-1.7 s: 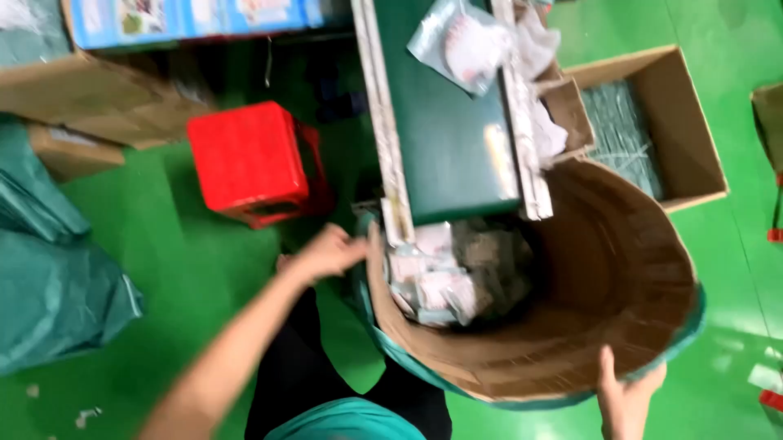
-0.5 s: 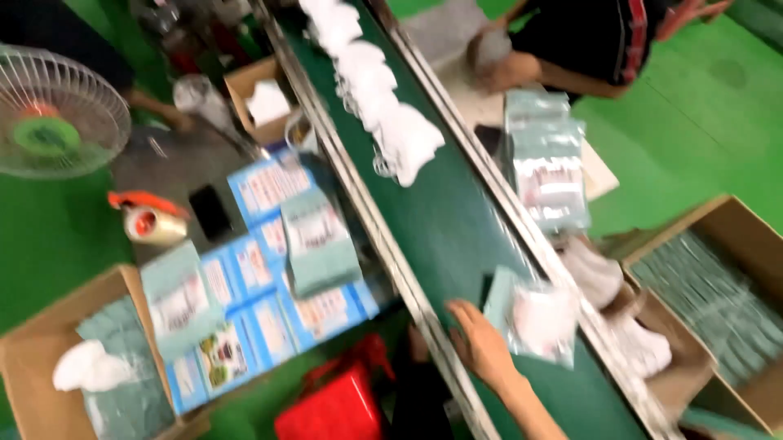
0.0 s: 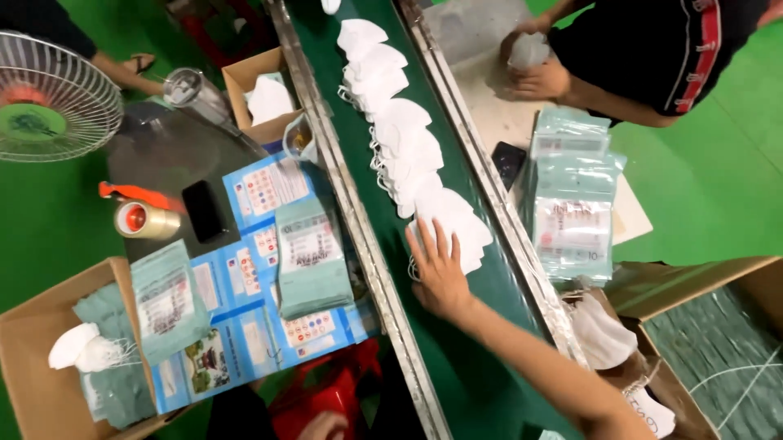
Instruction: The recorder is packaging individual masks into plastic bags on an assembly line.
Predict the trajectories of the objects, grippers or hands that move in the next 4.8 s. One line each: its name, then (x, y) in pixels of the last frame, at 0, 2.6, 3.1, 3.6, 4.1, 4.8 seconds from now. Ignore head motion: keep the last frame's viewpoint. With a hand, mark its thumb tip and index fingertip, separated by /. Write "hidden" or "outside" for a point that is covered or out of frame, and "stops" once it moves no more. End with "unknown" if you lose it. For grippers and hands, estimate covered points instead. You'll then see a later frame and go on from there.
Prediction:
stack of white masks: hidden (401, 182) (472, 360) (455, 361) (455, 368) (454, 341)
right hand: (421, 284)/(408, 227) (416, 209)/(409, 197) (438, 416)/(503, 400) (436, 377)/(500, 347) (436, 379)/(496, 358) (454, 352)/(459, 344)

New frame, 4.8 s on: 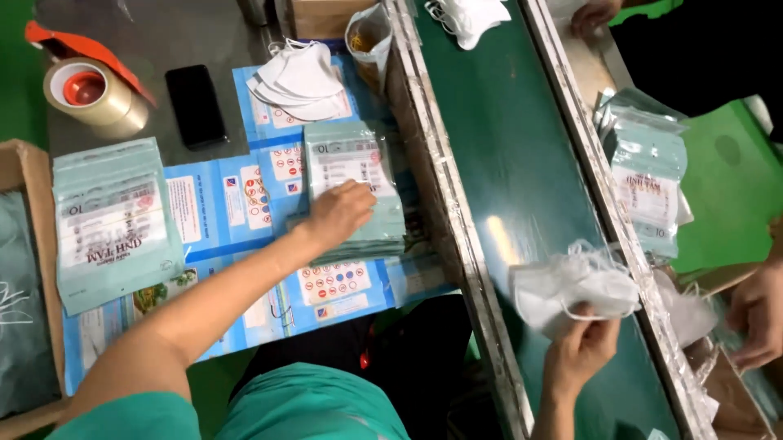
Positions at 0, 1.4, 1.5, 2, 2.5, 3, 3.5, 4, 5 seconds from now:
stack of white masks: (575, 288) (296, 198) (302, 191) (412, 235) (538, 293) (542, 298) (494, 312) hidden hidden
green printed plastic bag: (352, 181) (237, 142) (272, 159) (406, 237) (511, 292) (537, 296) (491, 308) (547, 399) hidden
stack of white masks: hidden (462, 1) (462, 1) (462, 1) (462, 1) (462, 1) (462, 1) (462, 1) (451, 38)
left hand: (369, 212)/(369, 207) (260, 192)/(271, 180) (283, 210)/(295, 199) (401, 249)/(414, 221) (525, 258)/(532, 252) (524, 241)/(528, 245) (484, 260)/(476, 264) (530, 335)/(542, 312) (405, 119)/(390, 38)
right hand: (579, 300)/(581, 292) (315, 227)/(315, 218) (323, 235)/(320, 228) (445, 274)/(451, 261) (534, 319)/(565, 300) (604, 319)/(644, 319) (557, 313)/(557, 304) (561, 409)/(578, 403) (467, 77)/(455, 54)

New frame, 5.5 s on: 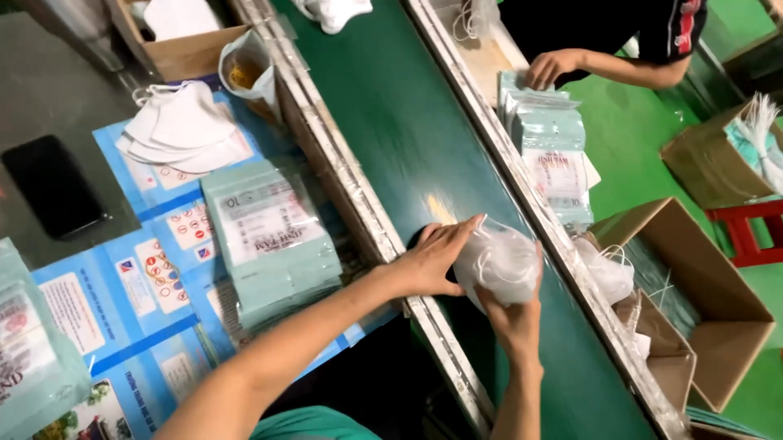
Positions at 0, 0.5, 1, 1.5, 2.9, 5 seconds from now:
stack of white masks: (499, 263) (498, 268) (479, 252) (313, 264) (334, 250) hidden
green printed plastic bag: (272, 235) (272, 235) (276, 230) (257, 215) (303, 197) hidden
left hand: (464, 296)/(478, 214) (467, 272)/(477, 208) (297, 260)/(301, 257) (291, 257)/(305, 244) (330, 255)/(326, 237) (376, 91)/(387, 3)
right hand: (478, 295)/(517, 257) (490, 290)/(531, 248) (491, 262)/(495, 253) (335, 255)/(328, 246) (370, 266)/(379, 251) unknown

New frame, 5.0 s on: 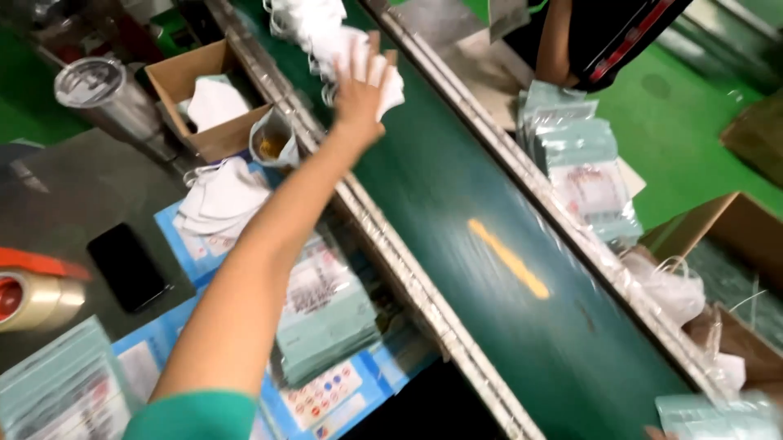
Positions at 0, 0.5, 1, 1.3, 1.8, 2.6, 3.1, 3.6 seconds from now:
stack of white masks: (365, 76) (486, 286) (545, 336) (538, 340) (517, 323) (352, 351) (375, 326) (423, 317)
green printed plastic bag: (321, 299) (321, 299) (321, 299) (321, 299) (297, 294) (308, 307) (338, 289) (415, 307)
left hand: (388, 130)/(385, 52) (490, 321)/(506, 297) (503, 357)/(521, 274) (512, 346)/(519, 300) (329, 327)/(329, 319) (330, 327)/(328, 319) (366, 324)/(354, 299) (454, 421)/(453, 393)

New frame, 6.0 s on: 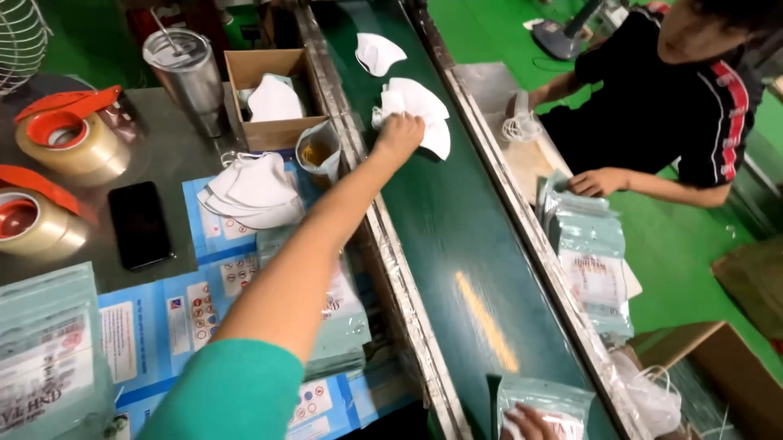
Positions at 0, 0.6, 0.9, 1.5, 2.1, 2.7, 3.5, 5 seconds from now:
stack of white masks: (416, 116) (533, 351) (519, 358) (518, 341) (514, 349) (373, 358) (363, 345) (403, 336)
green printed plastic bag: (328, 299) (328, 299) (328, 299) (328, 299) (328, 299) (319, 289) (320, 290) (380, 351)
left hand: (417, 133)/(416, 128) (499, 373)/(531, 284) (489, 363)/(497, 343) (488, 359)/(510, 318) (474, 362)/(494, 316) (339, 337)/(339, 335) (342, 329)/(348, 321) (410, 428)/(412, 404)

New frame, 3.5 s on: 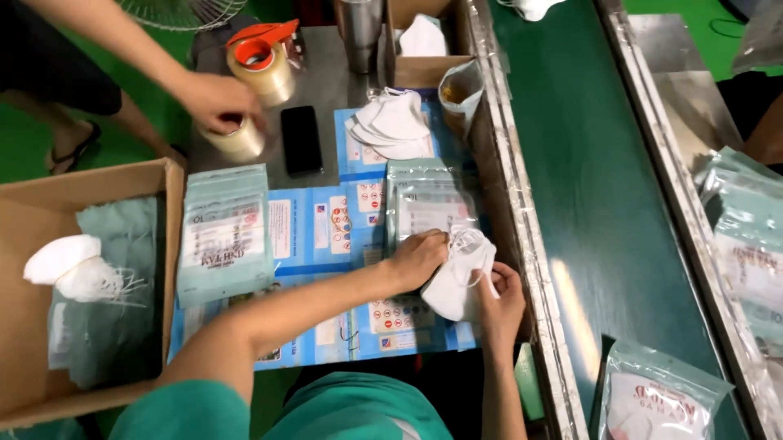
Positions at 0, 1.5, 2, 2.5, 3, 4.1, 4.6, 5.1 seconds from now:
stack of white masks: (459, 275) (505, 267) (543, 345) (559, 405) hidden hidden hidden hidden
green printed plastic bag: (431, 214) (489, 262) (553, 332) (572, 393) (707, 429) (701, 432) hidden hidden
green printed plastic bag: hidden hidden (459, 256) (459, 256) (462, 262) (419, 220) (427, 228) (427, 228)
left hand: (442, 257)/(448, 250) (507, 333)/(513, 313) (521, 301)/(515, 296) (574, 366)/(568, 359) (439, 245)/(425, 204) (389, 223)/(377, 194) (361, 174)/(329, 132) (270, 101)/(257, 76)
right hand: (481, 271)/(490, 262) (540, 305)/(550, 300) (622, 348)/(623, 338) (619, 412)/(622, 405) (626, 424)/(639, 410) (439, 251)/(471, 217) (471, 275)/(497, 246) (493, 319)/(514, 295)

